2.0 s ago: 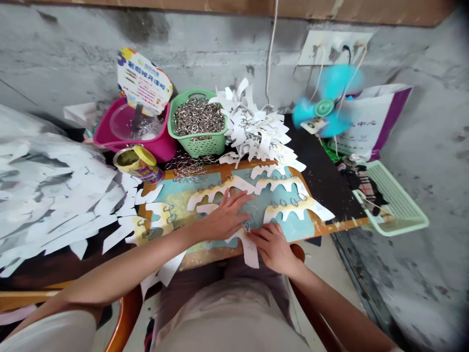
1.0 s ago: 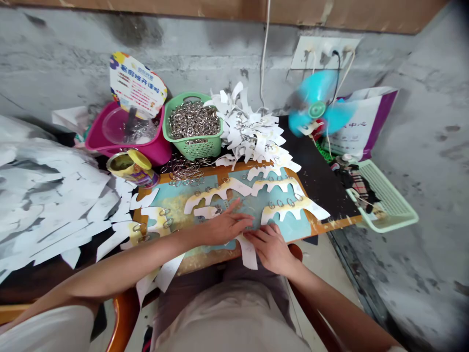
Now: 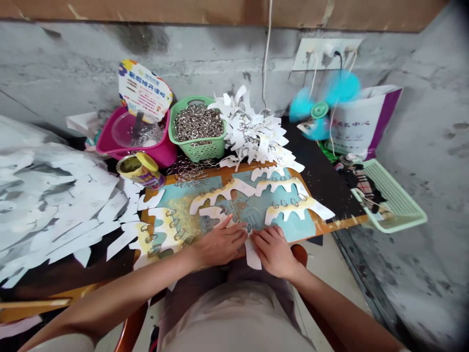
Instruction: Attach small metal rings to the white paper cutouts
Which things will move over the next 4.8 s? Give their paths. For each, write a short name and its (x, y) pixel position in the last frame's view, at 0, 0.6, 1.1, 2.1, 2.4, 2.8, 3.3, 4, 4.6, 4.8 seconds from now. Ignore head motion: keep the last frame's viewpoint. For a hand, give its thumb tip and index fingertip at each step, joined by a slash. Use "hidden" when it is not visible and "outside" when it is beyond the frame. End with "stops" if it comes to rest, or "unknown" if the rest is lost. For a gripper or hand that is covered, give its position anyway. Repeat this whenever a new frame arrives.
white paper cutout with metal rings: (246, 238) (246, 234) (243, 232) (241, 233) (243, 233) (244, 235) (245, 233) (245, 248) (247, 236) (251, 238)
left hand: (243, 249)/(248, 237) (243, 250)/(247, 238) (242, 232)/(244, 231) (234, 227)/(232, 214) (238, 242)/(248, 231) (239, 243)/(245, 232) (244, 247)/(249, 238) (245, 237)/(241, 241) (249, 248)/(241, 223) (243, 242)/(242, 229)
right hand: (255, 246)/(250, 240) (260, 228)/(252, 221) (259, 243)/(252, 225) (256, 247)/(244, 234) (255, 247)/(245, 234) (257, 245)/(250, 234) (266, 229)/(262, 228) (253, 237)/(260, 218) (256, 233)/(257, 216) (267, 236)/(268, 223)

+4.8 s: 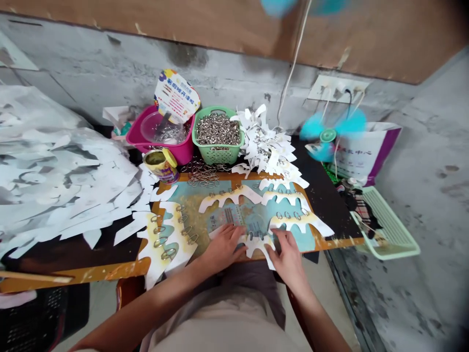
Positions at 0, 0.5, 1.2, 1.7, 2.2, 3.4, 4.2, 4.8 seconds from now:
white paper cutout with metal rings: (255, 243) (255, 242) (243, 239) (246, 242) (246, 244) (241, 245) (243, 244) (235, 237)
left hand: (247, 246)/(247, 233) (242, 245)/(246, 230) (240, 240)/(244, 233) (238, 244)/(245, 241) (238, 248)/(246, 242) (236, 233)/(240, 229) (236, 259)/(244, 246) (225, 252)/(220, 229)
right hand: (270, 244)/(272, 231) (276, 241)/(274, 229) (249, 236)/(247, 238) (252, 238)/(250, 240) (251, 246)/(249, 229) (243, 240)/(244, 246) (247, 254)/(242, 247) (245, 240)/(248, 240)

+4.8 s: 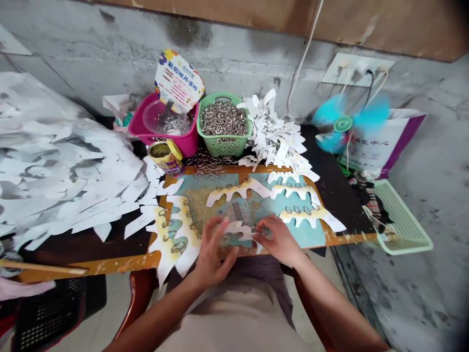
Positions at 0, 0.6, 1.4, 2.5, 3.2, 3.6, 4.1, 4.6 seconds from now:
white paper cutout with metal rings: (244, 232) (246, 245) (250, 236) (248, 237) (253, 237) (256, 236) (260, 238) (260, 238)
left hand: (234, 247)/(229, 224) (245, 234)/(244, 243) (247, 229)/(248, 227) (240, 238)/(249, 230) (245, 246)/(252, 240) (242, 243)/(251, 239) (257, 229)/(266, 232) (253, 238)/(261, 234)
right hand: (254, 235)/(258, 235) (255, 245)/(254, 237) (262, 245)/(256, 227) (260, 247)/(249, 232) (266, 243)/(258, 239) (276, 240)/(271, 225) (273, 238)/(268, 222) (273, 239)/(267, 228)

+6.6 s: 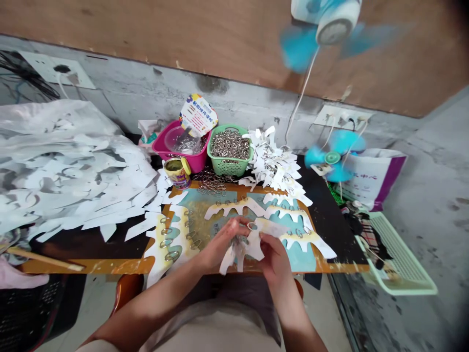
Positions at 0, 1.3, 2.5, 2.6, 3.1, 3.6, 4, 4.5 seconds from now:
white paper cutout with metal rings: (248, 244) (248, 246) (243, 243) (243, 245) (250, 244) (250, 256) (252, 254) (254, 253)
left hand: (243, 225)/(251, 241) (250, 241)/(252, 244) (252, 238)/(250, 238) (251, 236)/(248, 239) (249, 238)/(249, 240) (252, 242)/(247, 253) (256, 244)/(248, 254) (250, 239)/(246, 251)
right hand: (261, 232)/(258, 230) (257, 242)/(255, 242) (253, 256)/(248, 238) (254, 258)/(249, 240) (255, 237)/(256, 243) (256, 244)/(256, 251) (260, 237)/(258, 243) (257, 239)/(262, 252)

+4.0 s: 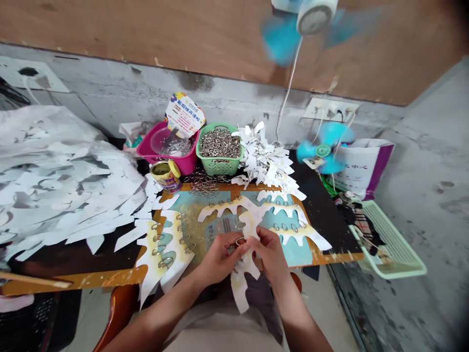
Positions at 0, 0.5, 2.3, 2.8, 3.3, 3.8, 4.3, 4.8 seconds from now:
white paper cutout with metal rings: (247, 254) (250, 252) (350, 288) (346, 252) (344, 231) stops
white paper cutout with metal rings: (284, 208) (284, 208) (284, 208) (284, 208) (286, 208) (271, 216) (241, 229) (238, 230)
left hand: (249, 243)/(243, 254) (242, 240)/(240, 252) (343, 307)/(333, 263) (271, 216)/(266, 209) (268, 209)/(267, 209) (251, 216)/(251, 209) (212, 228)/(212, 227) (207, 229)/(204, 218)
right hand: (253, 237)/(252, 242) (251, 239)/(257, 251) (407, 262)/(378, 256) (336, 200)/(330, 198) (371, 213)/(366, 211) (345, 258)/(346, 255) (337, 243)/(345, 243) (287, 266)/(289, 262)

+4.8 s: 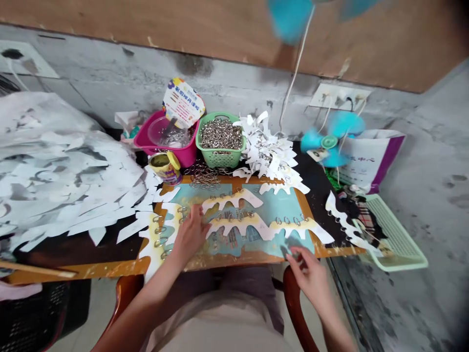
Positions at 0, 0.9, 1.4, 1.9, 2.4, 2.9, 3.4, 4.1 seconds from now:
white paper cutout with metal rings: (239, 224) (227, 231) (228, 235) (229, 236) (231, 237) (232, 236) (229, 236) (227, 237)
small metal ring: hidden (246, 239) (246, 242) (247, 241) (249, 241) (256, 233) (265, 190) hidden
left hand: (207, 223)/(204, 212) (237, 242)/(238, 239) (242, 250)/(238, 246) (241, 253)/(234, 249) (244, 255)/(236, 251) (244, 253)/(235, 257) stops
right hand: (288, 259)/(290, 256) (253, 234)/(249, 228) (248, 241)/(246, 239) (250, 239)/(251, 237) (254, 242)/(250, 237) (259, 232)/(259, 228) (265, 191)/(263, 189) (220, 189)/(219, 186)

